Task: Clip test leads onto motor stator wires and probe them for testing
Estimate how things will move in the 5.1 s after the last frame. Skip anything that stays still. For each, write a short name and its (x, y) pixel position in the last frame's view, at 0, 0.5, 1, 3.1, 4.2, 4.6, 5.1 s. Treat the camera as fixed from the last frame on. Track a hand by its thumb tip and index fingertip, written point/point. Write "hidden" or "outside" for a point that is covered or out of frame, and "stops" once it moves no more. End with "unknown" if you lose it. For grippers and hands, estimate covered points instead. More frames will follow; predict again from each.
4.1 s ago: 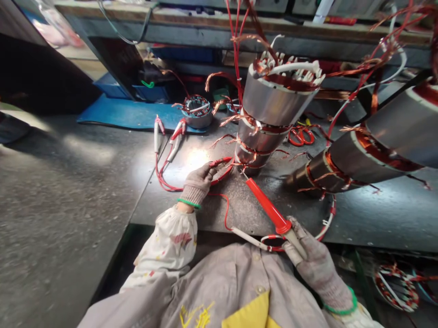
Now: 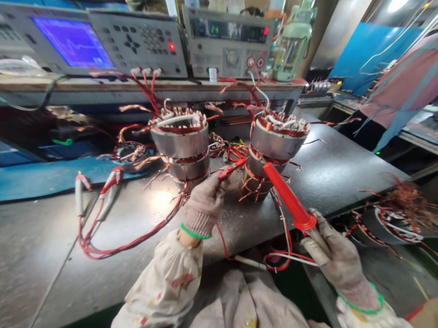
red high-voltage test probe: (293, 204) (302, 183) (312, 194) (302, 183) stops
red alligator clip on single wire: (231, 169) (237, 142) hidden hidden hidden hidden hidden
red test clip with white sleeve: (79, 191) (79, 191) (79, 191) (191, 276) (139, 273) (104, 313) outside
red test clip with white sleeve: (107, 190) (107, 190) (107, 190) (207, 267) (157, 253) (132, 280) outside
red test clip with white sleeve: (113, 193) (113, 193) (113, 193) (215, 262) (171, 254) (153, 288) outside
left hand: (222, 182)/(227, 169) (231, 157)/(234, 143) (238, 240)/(242, 221) outside/(213, 291) (158, 299)/(159, 274) (110, 323)/(133, 295) unknown
right hand: (308, 235)/(319, 211) (310, 224)/(320, 201) (302, 207)/(304, 208) (214, 204)/(212, 192) outside/(160, 254) (144, 314)/(108, 302) unknown

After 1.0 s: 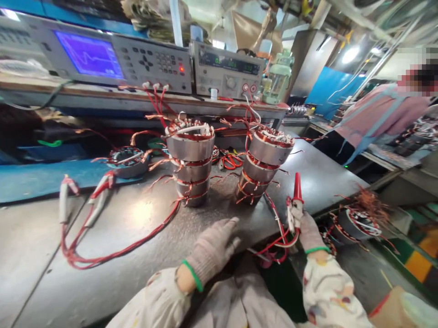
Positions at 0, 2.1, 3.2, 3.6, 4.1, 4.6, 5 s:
red high-voltage test probe: (296, 199) (288, 189) stops
red test clip with white sleeve: (64, 198) (202, 262) (147, 268) (117, 301) outside outside outside
red test clip with white sleeve: (98, 196) (215, 255) (163, 249) (145, 270) (73, 298) (74, 227) (73, 213)
red test clip with white sleeve: (106, 191) (220, 255) (173, 252) (159, 283) outside outside (181, 163)
left hand: (236, 239)/(238, 222) (226, 310)/(222, 273) (171, 284)/(168, 266) (138, 296)/(148, 282) outside/(36, 323) unknown
right hand: (290, 207)/(291, 210) (218, 202)/(215, 193) (158, 317)/(168, 248) (158, 299)/(133, 280) outside unknown

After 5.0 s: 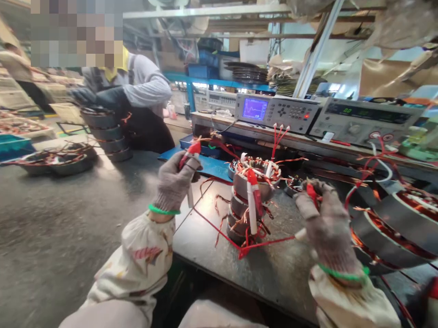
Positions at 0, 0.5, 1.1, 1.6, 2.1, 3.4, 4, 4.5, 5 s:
red test clip with white sleeve: (191, 155) (194, 157) (194, 157) (189, 171) (192, 200) (192, 195) (194, 206) (200, 213) (198, 208)
red test clip with white sleeve: (253, 196) (253, 196) (253, 196) (253, 196) (274, 222) (260, 226) (260, 226) (259, 252) (245, 244)
red test clip with white sleeve: (311, 192) (300, 170) (301, 169) (289, 214) (286, 224) (287, 186) (292, 215) (271, 256) (290, 231)
left hand: (201, 158)/(198, 160) (204, 158)/(200, 162) (204, 158)/(200, 163) (199, 173)/(195, 177) (203, 202)/(196, 197) (202, 196)/(195, 194) (206, 206)/(200, 206) (209, 215)/(202, 211) (207, 211)/(202, 209)
right hand: (298, 193)/(299, 186) (294, 168)/(295, 164) (293, 168)/(295, 163) (267, 200)/(277, 191) (276, 231)/(265, 233) (282, 184)/(282, 182) (273, 210)/(274, 205) (255, 258)/(248, 247) (276, 228)/(275, 224)

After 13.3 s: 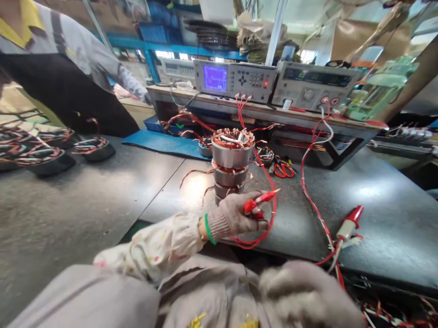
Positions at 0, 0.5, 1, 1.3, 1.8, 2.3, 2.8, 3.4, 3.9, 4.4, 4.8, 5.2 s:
red test clip with white sleeve: hidden (200, 182) (179, 150) (176, 143) (180, 143) (176, 142) (174, 140) (173, 153) (179, 149) stops
red test clip with white sleeve: hidden (194, 195) (226, 164) (227, 163) (233, 159) (233, 159) (233, 159) (226, 168) (222, 191) (227, 193) stops
red test clip with white sleeve: hidden (230, 225) (237, 159) (238, 159) (276, 134) (275, 135) (276, 134) (238, 162) (228, 186) (266, 155) stops

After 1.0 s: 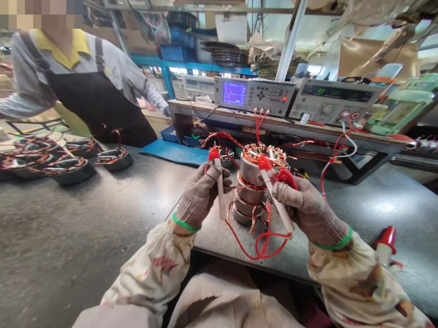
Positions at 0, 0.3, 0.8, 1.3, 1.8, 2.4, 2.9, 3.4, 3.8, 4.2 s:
red test clip with white sleeve: (216, 166) (214, 160) (219, 159) (217, 159) (215, 157) (206, 168) (207, 162) stops
red test clip with white sleeve: (271, 184) (270, 182) (270, 176) (270, 176) (270, 176) (271, 188) (255, 209) stops
red test clip with white sleeve: (287, 179) (288, 179) (305, 148) (303, 149) (305, 148) (288, 183) (266, 205) (292, 169) stops
left hand: (223, 165)/(221, 166) (223, 161)/(220, 160) (223, 164)/(223, 162) (224, 163)/(222, 165) (225, 162)/(222, 163) (214, 172)/(210, 178) (214, 159)/(211, 164) stops
right hand: (273, 187)/(275, 195) (270, 188)/(269, 193) (299, 151)/(299, 148) (297, 149)/(296, 152) (298, 155)/(298, 152) (283, 188)/(271, 194) (258, 214)/(257, 223) (286, 165)/(289, 162) stops

